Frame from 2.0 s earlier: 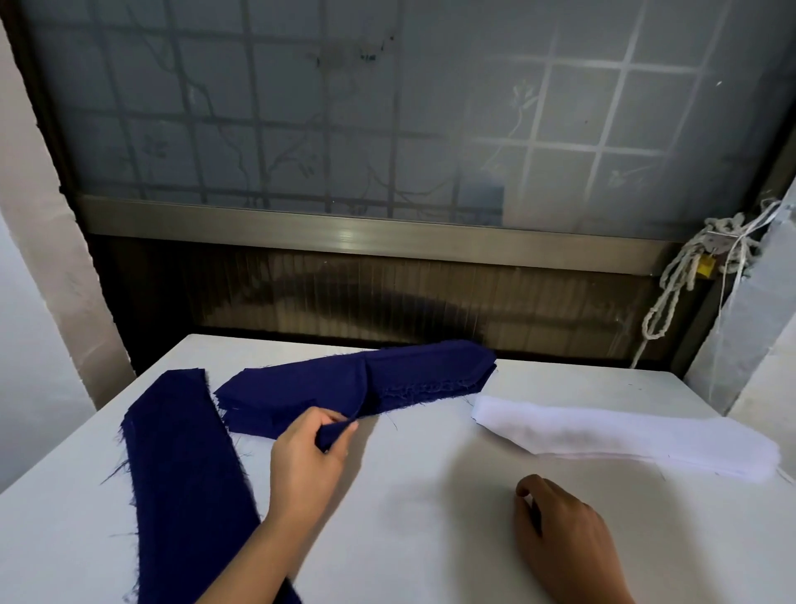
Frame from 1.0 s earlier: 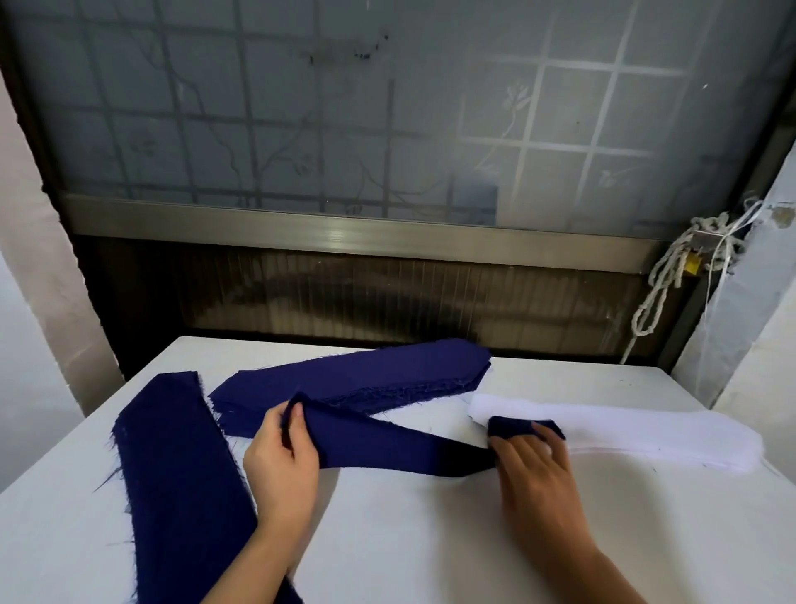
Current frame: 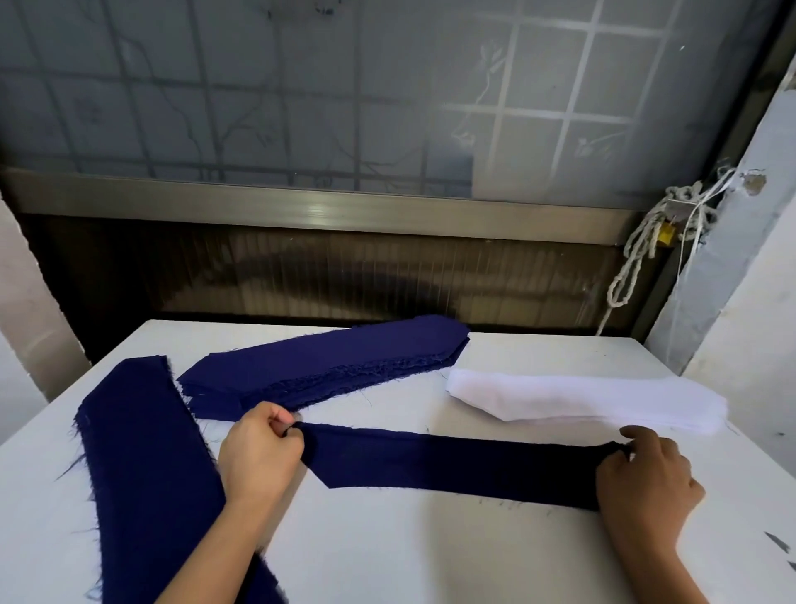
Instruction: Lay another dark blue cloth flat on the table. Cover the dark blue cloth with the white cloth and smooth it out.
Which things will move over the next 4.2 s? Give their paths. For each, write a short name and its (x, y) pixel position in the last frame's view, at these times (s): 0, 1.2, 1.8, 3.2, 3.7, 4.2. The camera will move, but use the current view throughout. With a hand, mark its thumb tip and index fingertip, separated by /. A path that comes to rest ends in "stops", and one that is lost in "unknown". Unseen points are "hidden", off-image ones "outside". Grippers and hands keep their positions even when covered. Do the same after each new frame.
white cloth strip: hidden (584, 399) (606, 396) (466, 448) (447, 441) (456, 445)
left hand: (286, 434)/(293, 424) (306, 422)/(305, 433) (302, 411)/(304, 431) (328, 428)/(341, 435) (311, 405)/(314, 411) (300, 404)/(306, 418)
right hand: (628, 464)/(627, 437) (507, 392)/(504, 396) (562, 371)/(559, 370) (363, 450)/(357, 418) (473, 450)/(460, 415) (614, 430)/(630, 418)

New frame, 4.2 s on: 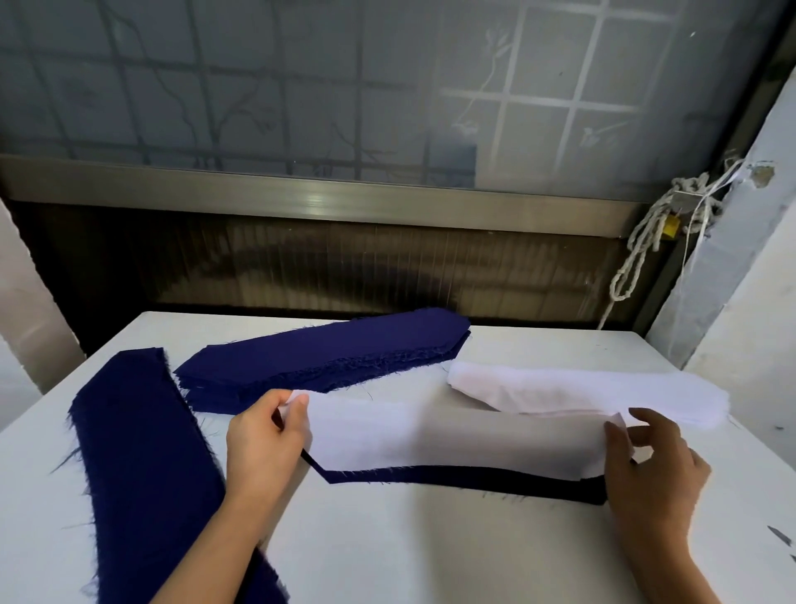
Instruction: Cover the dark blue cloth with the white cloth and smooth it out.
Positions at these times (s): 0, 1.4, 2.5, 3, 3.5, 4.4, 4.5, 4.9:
white cloth strip: (458, 438) (464, 456) (460, 454) (455, 453) (436, 455) stops
white cloth strip: hidden hidden hidden (585, 392) (589, 392) (598, 393) (601, 393) (574, 397)
left hand: (300, 397)/(306, 411) (309, 409)/(305, 420) (310, 411)/(309, 417) (301, 411)/(302, 408) (302, 406)/(302, 408) (303, 408)/(308, 410) (302, 407)/(306, 409) (324, 401)/(324, 427)
right hand: (619, 424)/(634, 412) (620, 478)/(614, 452) (625, 476)/(621, 457) (603, 458)/(599, 440) (501, 386)/(495, 379) (527, 383)/(524, 391) (532, 381)/(526, 392) (466, 407)/(468, 409)

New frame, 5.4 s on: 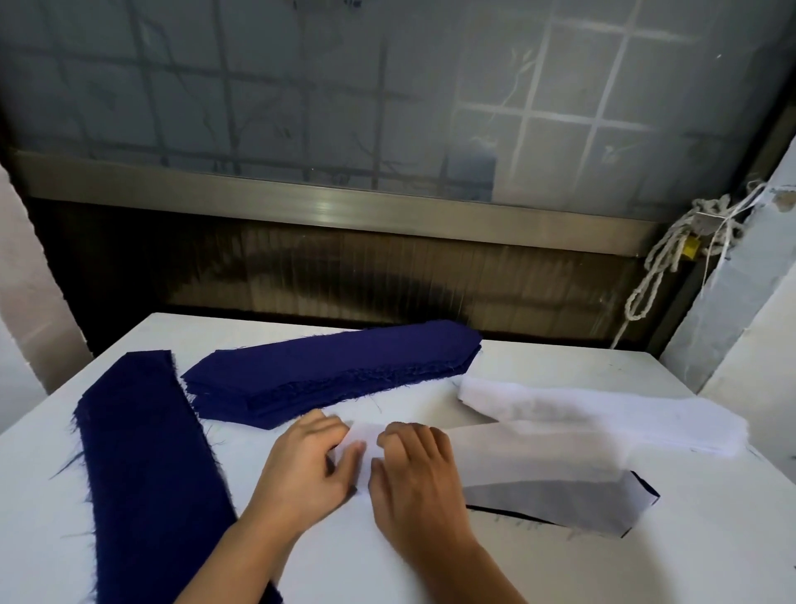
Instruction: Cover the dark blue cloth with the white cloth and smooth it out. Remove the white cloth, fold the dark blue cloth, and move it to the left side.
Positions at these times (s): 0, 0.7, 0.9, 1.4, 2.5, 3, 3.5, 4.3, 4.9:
white cloth strip: (488, 453) (461, 455) (463, 448) (480, 477) stops
left hand: (361, 439)/(339, 463) (325, 413)/(305, 445) (319, 410)/(298, 446) (318, 426)/(303, 457) (325, 432)/(315, 453) (322, 434)/(313, 452) (300, 441)/(297, 419) (245, 381)/(241, 382) (262, 366)/(237, 336)
right hand: (378, 463)/(379, 454) (494, 484)/(475, 439) (596, 471)/(585, 439) (642, 478)/(648, 455) (645, 495)/(647, 466) (646, 493)/(644, 472) (653, 507)/(653, 479) (625, 488)/(638, 491) (622, 480)/(633, 484)

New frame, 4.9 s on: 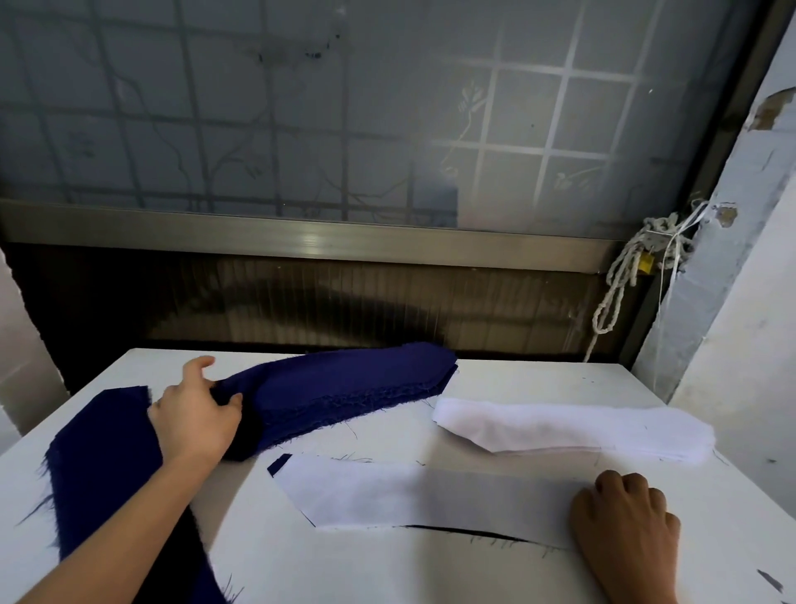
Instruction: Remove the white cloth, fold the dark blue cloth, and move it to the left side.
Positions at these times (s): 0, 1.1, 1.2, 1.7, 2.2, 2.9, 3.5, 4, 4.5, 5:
dark blue cloth strip: (330, 379) (331, 380) (341, 379) (385, 437) (444, 468) (445, 497) (445, 494) (447, 495) (446, 496) (440, 498)
left hand: (237, 397)/(211, 369) (287, 447)/(293, 431) (271, 443)/(282, 430) (225, 431)/(234, 418) (275, 431)/(271, 426) (297, 445)/(289, 461) (287, 448)/(288, 452) (286, 450)/(282, 452) (315, 454)/(287, 453) (304, 459)/(289, 437)
right hand: (589, 492)/(600, 496) (309, 452)/(294, 411) (313, 444)/(297, 420) (519, 437)/(516, 422) (613, 488)/(607, 498) (603, 489)/(618, 518) (601, 493)/(608, 514) (609, 495)/(622, 469) (594, 496)/(621, 511) (581, 497)/(594, 490)

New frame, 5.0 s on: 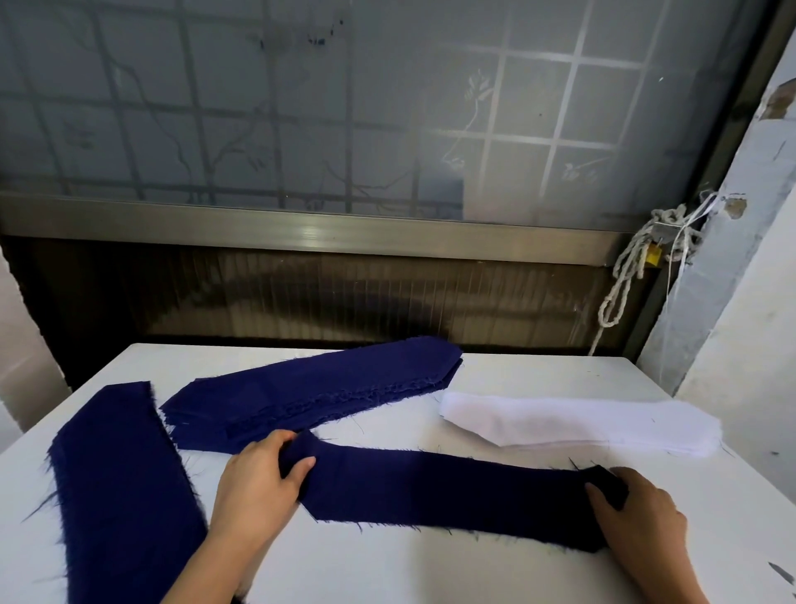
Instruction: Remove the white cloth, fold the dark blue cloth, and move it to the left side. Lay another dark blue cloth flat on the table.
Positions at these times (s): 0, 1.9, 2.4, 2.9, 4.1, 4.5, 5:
dark blue cloth strip: (448, 492) (148, 545) (150, 548) (123, 526) stops
dark blue cloth strip: hidden (335, 377) (335, 377) (335, 377) (316, 374) (347, 387) (376, 397)
left hand: (311, 454)/(295, 432) (131, 402)/(117, 380) (152, 406)/(118, 363) (205, 382)/(200, 382) (262, 397)/(255, 394) (322, 476)/(336, 461) (348, 482)/(355, 458)

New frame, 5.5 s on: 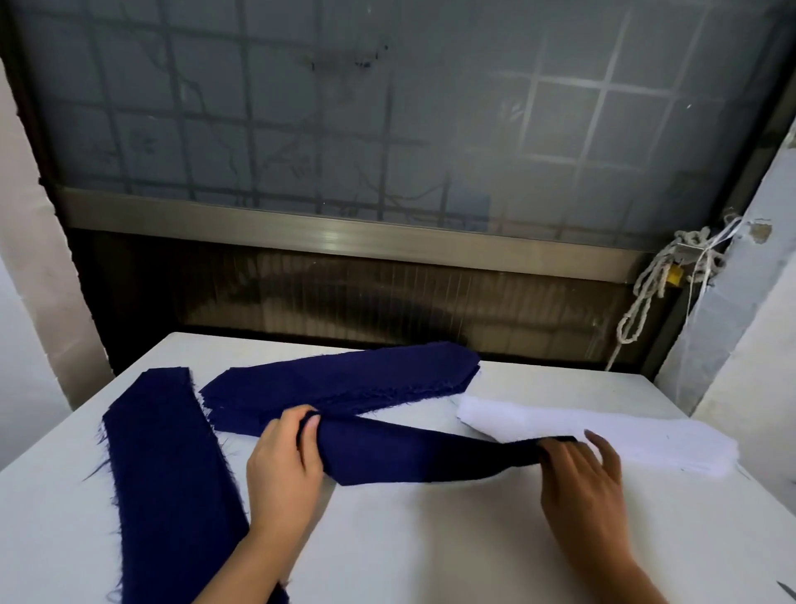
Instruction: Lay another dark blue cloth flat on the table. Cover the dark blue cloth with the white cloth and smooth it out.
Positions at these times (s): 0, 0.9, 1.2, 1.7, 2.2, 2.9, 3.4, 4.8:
dark blue cloth strip: (435, 455) (460, 493) stops
white cloth strip: hidden hidden hidden (597, 432) (598, 432) (602, 432) (608, 431) (483, 476)
left hand: (311, 425)/(311, 415) (303, 429)/(291, 416) (313, 436)/(313, 428) (328, 444)/(339, 440) (331, 442)/(342, 443) (340, 451)/(348, 451) (339, 453)/(347, 452) (350, 443)/(351, 455)
right hand: (561, 466)/(547, 450) (623, 482)/(638, 466) (602, 486)/(605, 470) (561, 473)/(560, 460) (511, 422)/(508, 424) (547, 414)/(541, 414) (562, 423)/(557, 421) (414, 478)/(400, 429)

